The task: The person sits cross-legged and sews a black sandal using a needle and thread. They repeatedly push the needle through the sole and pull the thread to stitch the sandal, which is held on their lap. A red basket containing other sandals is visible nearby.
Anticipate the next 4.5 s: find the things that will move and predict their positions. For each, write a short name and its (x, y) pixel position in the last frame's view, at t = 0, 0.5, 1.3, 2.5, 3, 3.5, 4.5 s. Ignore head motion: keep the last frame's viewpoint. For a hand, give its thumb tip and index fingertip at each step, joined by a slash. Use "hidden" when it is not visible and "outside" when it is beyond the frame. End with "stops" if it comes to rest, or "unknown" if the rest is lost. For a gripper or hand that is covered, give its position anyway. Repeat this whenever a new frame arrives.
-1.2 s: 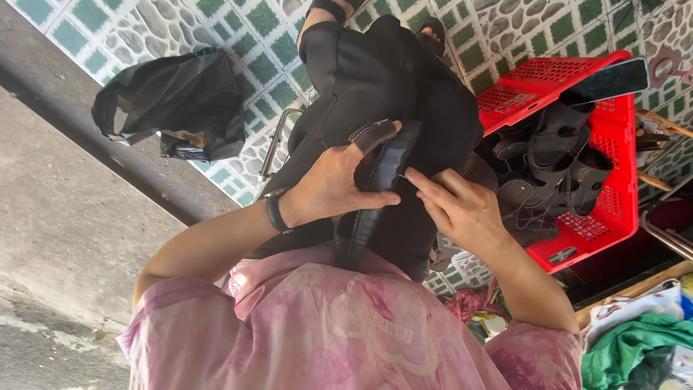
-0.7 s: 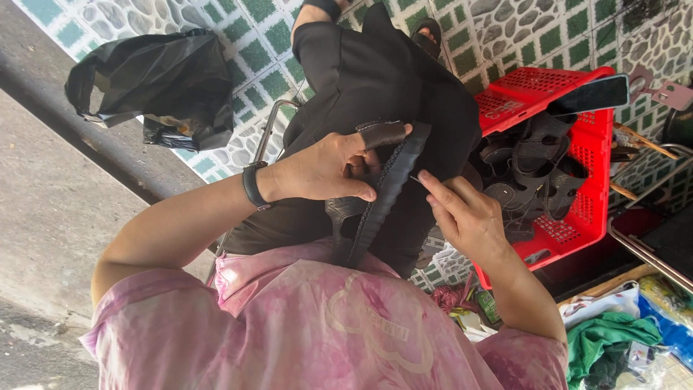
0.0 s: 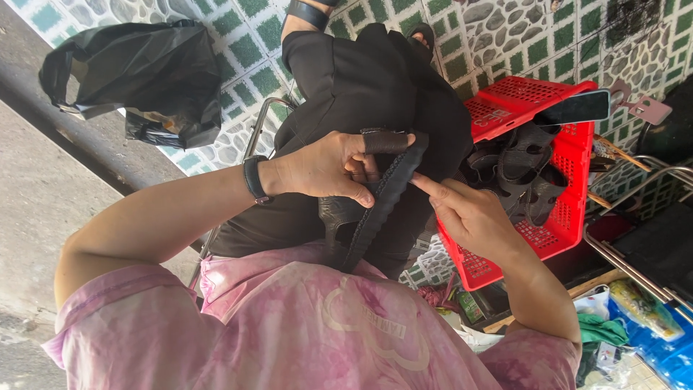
black sandal: (374, 203) (371, 201) (366, 196) (373, 200) (379, 202) (383, 169) (380, 144)
sewing awl needle: (415, 180) (412, 178) (394, 174) (404, 183) (410, 181) (422, 175) (448, 160)
left hand: (379, 210)/(398, 167) (379, 200)/(397, 159) (369, 191)/(394, 139) (369, 169)/(368, 167) (381, 177)/(378, 172) (393, 181)/(402, 139) (382, 167)/(393, 126)
right hand: (435, 199)/(410, 177) (420, 199)/(413, 171) (398, 188)/(392, 162) (402, 183)/(407, 168) (418, 194)/(409, 170) (410, 180)/(404, 154) (439, 164)/(419, 166)

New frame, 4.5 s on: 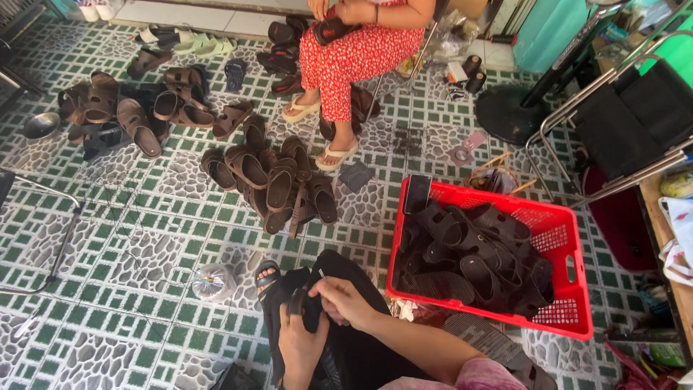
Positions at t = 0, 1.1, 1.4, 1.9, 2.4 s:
black sandal: (309, 309) (325, 341) (320, 344) (315, 334) (323, 341)
sewing awl needle: (323, 280) (367, 293) (379, 297) (354, 303) (380, 301)
left hand: (324, 317)/(304, 295) (330, 324)/(295, 301) (328, 333)/(286, 307) (332, 323)/(291, 298) (333, 325)/(304, 308)
right hand: (321, 285)/(315, 296) (550, 249)/(540, 242) (365, 302)/(361, 294) (351, 301)/(346, 302) (369, 310)/(359, 307)

